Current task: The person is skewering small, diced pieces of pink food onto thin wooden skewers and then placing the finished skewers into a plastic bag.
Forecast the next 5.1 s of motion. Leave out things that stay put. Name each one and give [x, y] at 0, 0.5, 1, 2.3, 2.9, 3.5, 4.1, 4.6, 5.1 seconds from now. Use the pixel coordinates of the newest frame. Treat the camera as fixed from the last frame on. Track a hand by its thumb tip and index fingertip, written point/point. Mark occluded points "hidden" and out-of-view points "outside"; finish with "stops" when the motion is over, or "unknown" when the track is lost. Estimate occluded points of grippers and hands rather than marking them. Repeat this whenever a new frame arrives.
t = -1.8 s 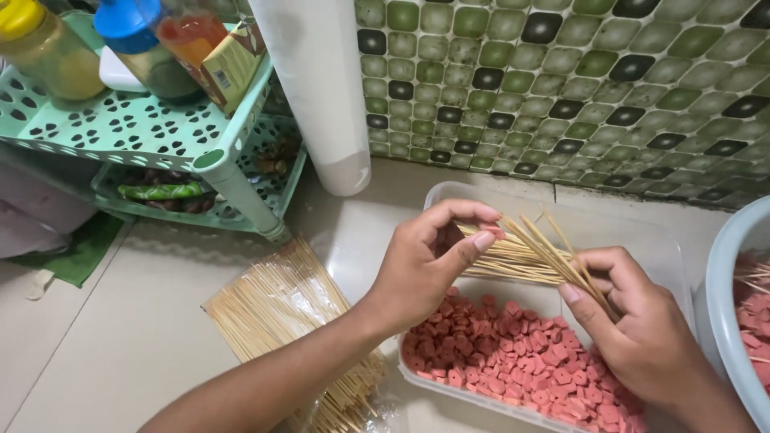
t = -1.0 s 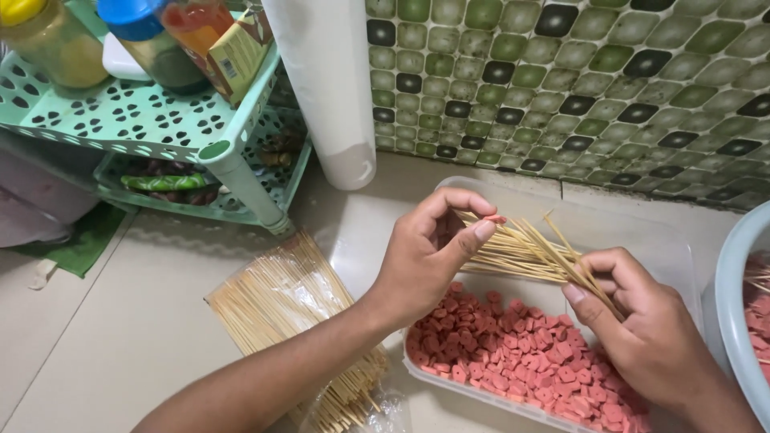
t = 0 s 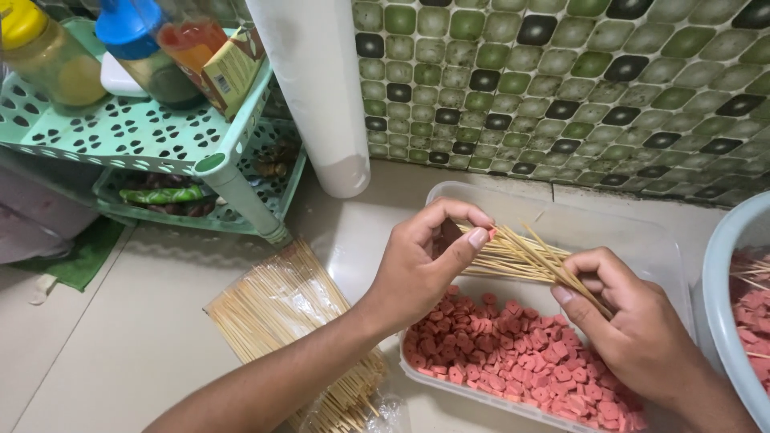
bunch of wooden skewers: [558, 271] [556, 266] [557, 253] [516, 214] [510, 221] [511, 218] [512, 248] [503, 247] [507, 244]
left hand: [483, 233]/[490, 227] [482, 231]/[488, 231] [495, 280]/[509, 279] [531, 391]/[509, 375] [530, 392]/[505, 377] [531, 389]/[508, 371] [523, 375]/[504, 370] [524, 378]/[493, 370] [525, 378]/[490, 368]
right hand: [561, 296]/[559, 282] [561, 293]/[556, 282] [562, 278]/[549, 273] [523, 231]/[521, 239] [518, 238]/[507, 231] [524, 235]/[506, 228] [500, 273]/[521, 273] [505, 282]/[514, 281] [517, 263]/[513, 267]

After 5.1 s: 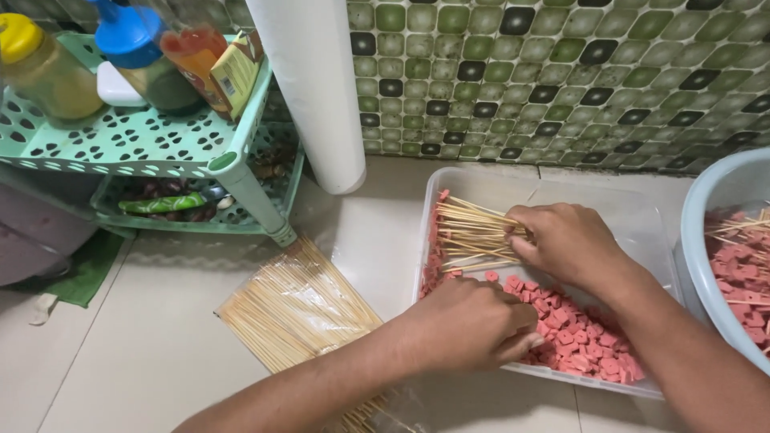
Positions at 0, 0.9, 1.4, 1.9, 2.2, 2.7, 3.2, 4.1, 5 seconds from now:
bunch of wooden skewers: [505, 223] [515, 205] [537, 265] [527, 274] [528, 274] [529, 274] [522, 282] [520, 281] [569, 247]
left hand: [538, 338]/[503, 335] [536, 336]/[505, 332] [485, 304]/[510, 300] [500, 326]/[521, 331] [471, 316]/[514, 314] [493, 324]/[523, 317] [488, 324]/[509, 326] [481, 325]/[494, 331] [510, 224]/[519, 206]
right hand: [516, 239]/[512, 244] [521, 218]/[517, 209] [557, 287]/[542, 268] [553, 298]/[537, 276] [553, 296]/[537, 276] [553, 297]/[537, 273] [548, 305]/[530, 282] [548, 304]/[531, 282] [576, 271]/[573, 249]

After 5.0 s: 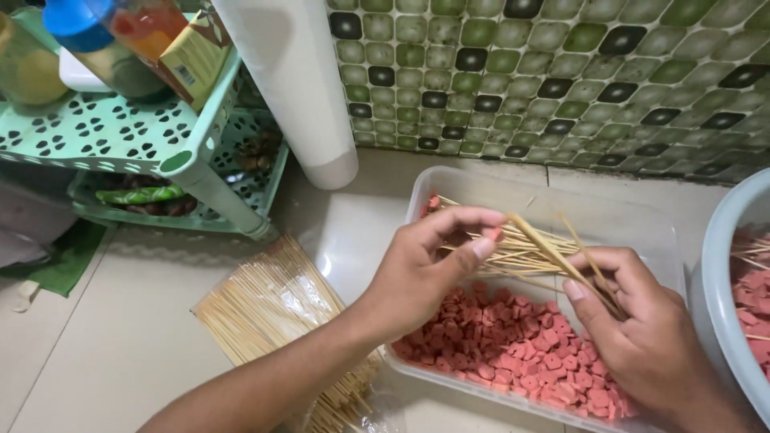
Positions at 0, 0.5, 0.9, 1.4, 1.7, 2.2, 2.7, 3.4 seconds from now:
bunch of wooden skewers: [565, 265] [563, 268] [563, 270] [563, 274] [563, 273] [571, 261] [542, 258] [496, 237]
small pink food piece: [492, 233] [487, 224] [489, 228] [496, 236] [497, 238] [492, 232] [464, 245] hidden
left hand: [492, 246]/[507, 222] [479, 229]/[497, 214] [487, 235]/[500, 215] [494, 243]/[508, 221] [486, 239]/[502, 212] [484, 232]/[488, 237] outside/[514, 387] [524, 421]/[524, 372]
right hand: [571, 292]/[571, 267] [570, 297]/[570, 278] [567, 298]/[567, 277] [566, 298]/[565, 277] [567, 301]/[565, 279] [575, 287]/[561, 279] [543, 285]/[558, 298] [495, 261]/[502, 270]

